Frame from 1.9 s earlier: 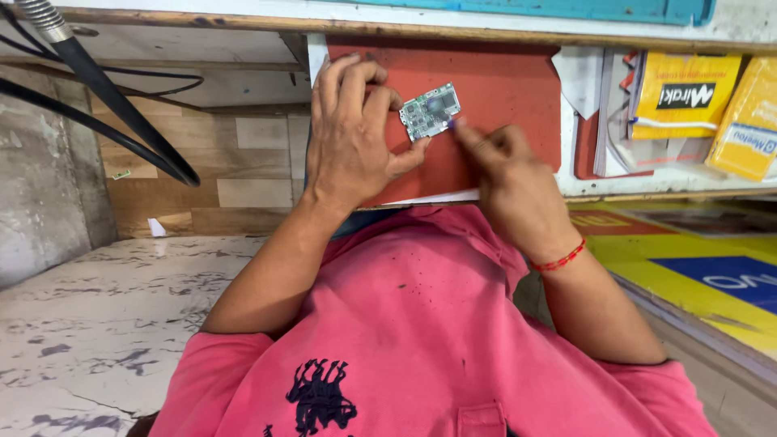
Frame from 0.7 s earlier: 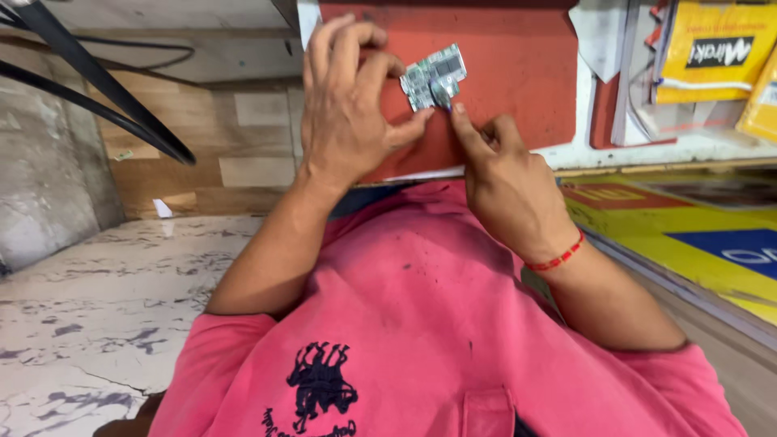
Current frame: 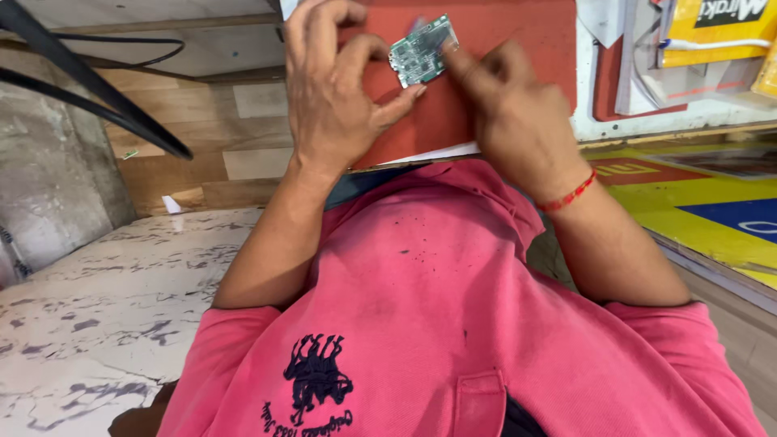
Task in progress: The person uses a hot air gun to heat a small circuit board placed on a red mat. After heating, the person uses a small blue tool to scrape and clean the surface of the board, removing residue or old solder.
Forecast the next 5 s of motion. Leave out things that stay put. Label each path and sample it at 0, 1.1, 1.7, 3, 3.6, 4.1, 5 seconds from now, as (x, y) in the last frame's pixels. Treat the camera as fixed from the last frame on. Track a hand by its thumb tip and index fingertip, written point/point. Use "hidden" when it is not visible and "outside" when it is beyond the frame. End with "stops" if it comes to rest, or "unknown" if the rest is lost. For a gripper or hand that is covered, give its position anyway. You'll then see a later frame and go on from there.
small green circuit board: (422, 52) (416, 59) (427, 61) (417, 61) (413, 65) (414, 71) (417, 63)
small blue brush: (437, 44) (420, 71) (458, 42) (434, 52) (413, 69) (393, 70) (404, 82)
left hand: (409, 97)/(376, 70) (409, 103)/(372, 65) (417, 109)/(388, 70) (403, 102)/(377, 65) (400, 103)/(370, 55) (398, 106)/(365, 53) (406, 105)/(374, 55)
right hand: (479, 100)/(448, 52) (469, 112)/(431, 63) (480, 116)/(445, 73) (480, 108)/(442, 64) (461, 113)/(420, 71) (449, 121)/(406, 73) (473, 121)/(432, 77)

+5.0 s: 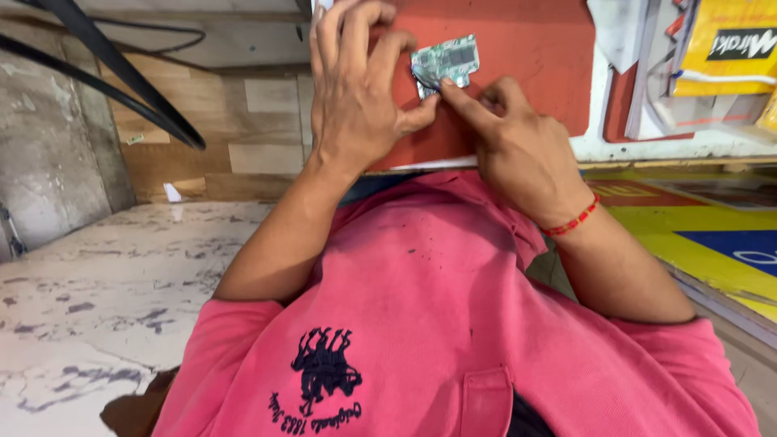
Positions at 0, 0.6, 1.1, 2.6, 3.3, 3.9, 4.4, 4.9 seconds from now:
small blue brush: (431, 81) (466, 48) (472, 37) (448, 77) (452, 71) (454, 76) (466, 56) (471, 43)
right hand: (492, 124)/(458, 79) (500, 119)/(467, 74) (503, 107)/(475, 60) (488, 109)/(464, 59) (487, 118)/(462, 70) (490, 120)/(462, 78) (493, 121)/(467, 76) (496, 118)/(469, 71)

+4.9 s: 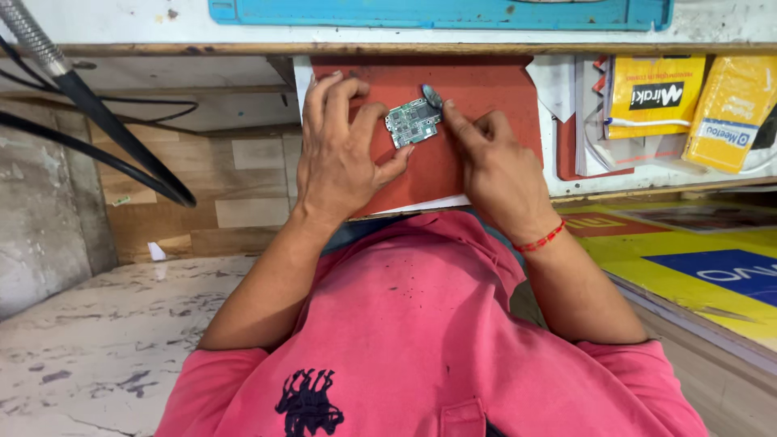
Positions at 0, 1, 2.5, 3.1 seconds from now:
small blue brush: (436, 101) (424, 113) (438, 86) (417, 136)

